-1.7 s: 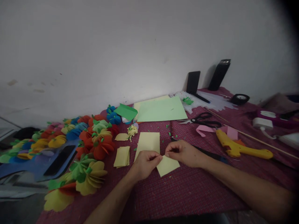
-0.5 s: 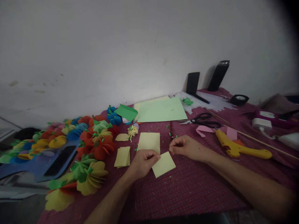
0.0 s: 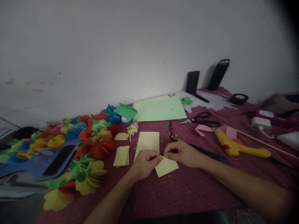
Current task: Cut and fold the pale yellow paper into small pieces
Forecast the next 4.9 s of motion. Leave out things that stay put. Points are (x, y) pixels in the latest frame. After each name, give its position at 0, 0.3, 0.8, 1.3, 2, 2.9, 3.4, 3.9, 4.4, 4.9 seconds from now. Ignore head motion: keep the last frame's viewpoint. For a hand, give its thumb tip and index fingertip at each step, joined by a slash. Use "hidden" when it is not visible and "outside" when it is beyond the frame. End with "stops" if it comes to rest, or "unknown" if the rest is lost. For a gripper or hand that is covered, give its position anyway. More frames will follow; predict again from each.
small folded pale yellow paper: (166, 166) (169, 157) (164, 153) (161, 150) (163, 163) (163, 166) (165, 150) (155, 145) (157, 143) (156, 142)
left hand: (162, 157)/(162, 165) (156, 152)/(157, 160) (160, 152)/(164, 161) (158, 149)/(161, 157) (163, 155)/(165, 161) (161, 158)/(162, 166) (150, 147)/(152, 152) (153, 145)/(151, 150) (155, 148)/(155, 148) (155, 148)/(157, 150)
right hand: (166, 155)/(166, 159) (170, 146)/(171, 150) (168, 148)/(168, 154) (168, 157)/(170, 162) (166, 154)/(165, 158) (166, 156)/(167, 160) (172, 144)/(172, 147) (167, 148)/(166, 152) stops

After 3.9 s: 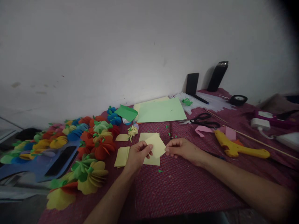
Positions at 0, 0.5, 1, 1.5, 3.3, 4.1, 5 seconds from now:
small folded pale yellow paper: (156, 146) (157, 143) (157, 143) (128, 145) (123, 156) stops
larger pale yellow paper sheet: (146, 142) (146, 142) (146, 142) (146, 142) (152, 146) (153, 142) (163, 158)
left hand: (153, 146)/(152, 151) (155, 149)/(155, 149) (155, 148)/(157, 150) (126, 146)/(120, 135) (139, 144)/(135, 140) (145, 144)/(144, 138) (150, 152)/(153, 151)
right hand: (167, 149)/(166, 152) (167, 148)/(167, 151) (167, 148)/(167, 152) (166, 151)/(167, 156) (167, 176)/(156, 161) (167, 158)/(166, 156) (170, 148)/(166, 148)

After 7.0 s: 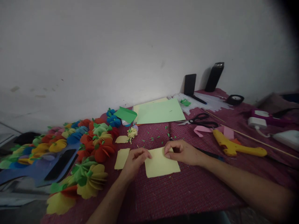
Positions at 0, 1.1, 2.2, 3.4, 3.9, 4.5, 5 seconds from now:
larger pale yellow paper sheet: (162, 162) (161, 160) (161, 173) (159, 175) (164, 175) (165, 152) (164, 150)
right hand: (167, 156)/(167, 156) (166, 152)/(165, 158) (163, 163)/(168, 168) (169, 151)/(170, 155) (165, 158)/(169, 162) (171, 140)/(172, 144) (171, 139)/(172, 143)

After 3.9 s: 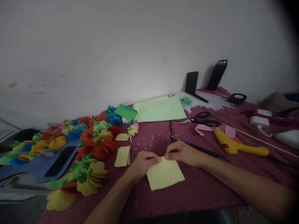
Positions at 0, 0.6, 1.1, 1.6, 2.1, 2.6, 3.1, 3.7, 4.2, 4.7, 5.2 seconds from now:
larger pale yellow paper sheet: (164, 173) (166, 150) (165, 148) (164, 149) (161, 152) (161, 153) (162, 152) (162, 150) (161, 162) (162, 164) (162, 166)
left hand: (161, 159)/(161, 167) (144, 145)/(150, 150) (156, 160)/(157, 157) (153, 157)/(156, 153) (150, 148)/(153, 151) (151, 148)/(154, 149) (154, 150)/(158, 152) (158, 156)/(158, 162) (154, 150)/(156, 161) (156, 154)/(160, 158) (158, 154)/(158, 164)
right hand: (166, 156)/(170, 161) (172, 139)/(173, 143) (173, 137)/(173, 141) (171, 139)/(173, 144) (165, 151)/(162, 153) (165, 155)/(161, 154) (166, 154)/(160, 151) (165, 154)/(163, 154) (166, 165)/(162, 163) (166, 167)/(164, 166) (165, 156)/(166, 160)

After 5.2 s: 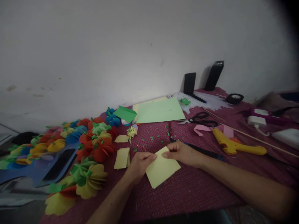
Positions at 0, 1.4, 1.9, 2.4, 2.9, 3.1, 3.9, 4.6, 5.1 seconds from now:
larger pale yellow paper sheet: (162, 167) (162, 161) (165, 137) (169, 145) (165, 148) (164, 148) (165, 147) stops
left hand: (157, 155)/(157, 165) (154, 151)/(153, 154) (152, 146)/(154, 143) (162, 145)/(162, 149) (159, 146)/(160, 144) (159, 146)/(156, 140) (157, 145)/(156, 141) (156, 145)/(153, 139) (156, 145)/(157, 143)
right hand: (165, 157)/(165, 161) (169, 147)/(171, 150) (172, 135)/(171, 138) (173, 136)/(170, 140) (174, 142)/(177, 146) (173, 141)/(177, 145) stops

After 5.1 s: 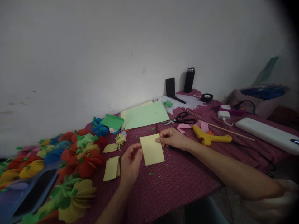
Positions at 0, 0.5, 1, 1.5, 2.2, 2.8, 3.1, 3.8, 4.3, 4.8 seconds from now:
larger pale yellow paper sheet: (152, 149) (152, 151) (152, 152) (153, 153) (161, 154) (152, 151) (152, 152) (153, 155) (150, 151) (147, 152)
left hand: (142, 149)/(143, 147) (142, 149)/(142, 149) (142, 149)/(142, 150) (144, 150)/(136, 146) (154, 154)/(145, 141) (148, 151)/(148, 154) (146, 152)/(144, 157) (146, 153)/(144, 160) (144, 151)/(141, 160) (142, 150)/(140, 158)
right hand: (157, 140)/(161, 145) (156, 143)/(161, 146) (156, 146)/(157, 148) (156, 147)/(155, 147) (157, 141)/(158, 144) (153, 150)/(149, 146) (154, 147)/(151, 149) (157, 138)/(158, 143) (154, 147)/(160, 152) (154, 153)/(159, 156)

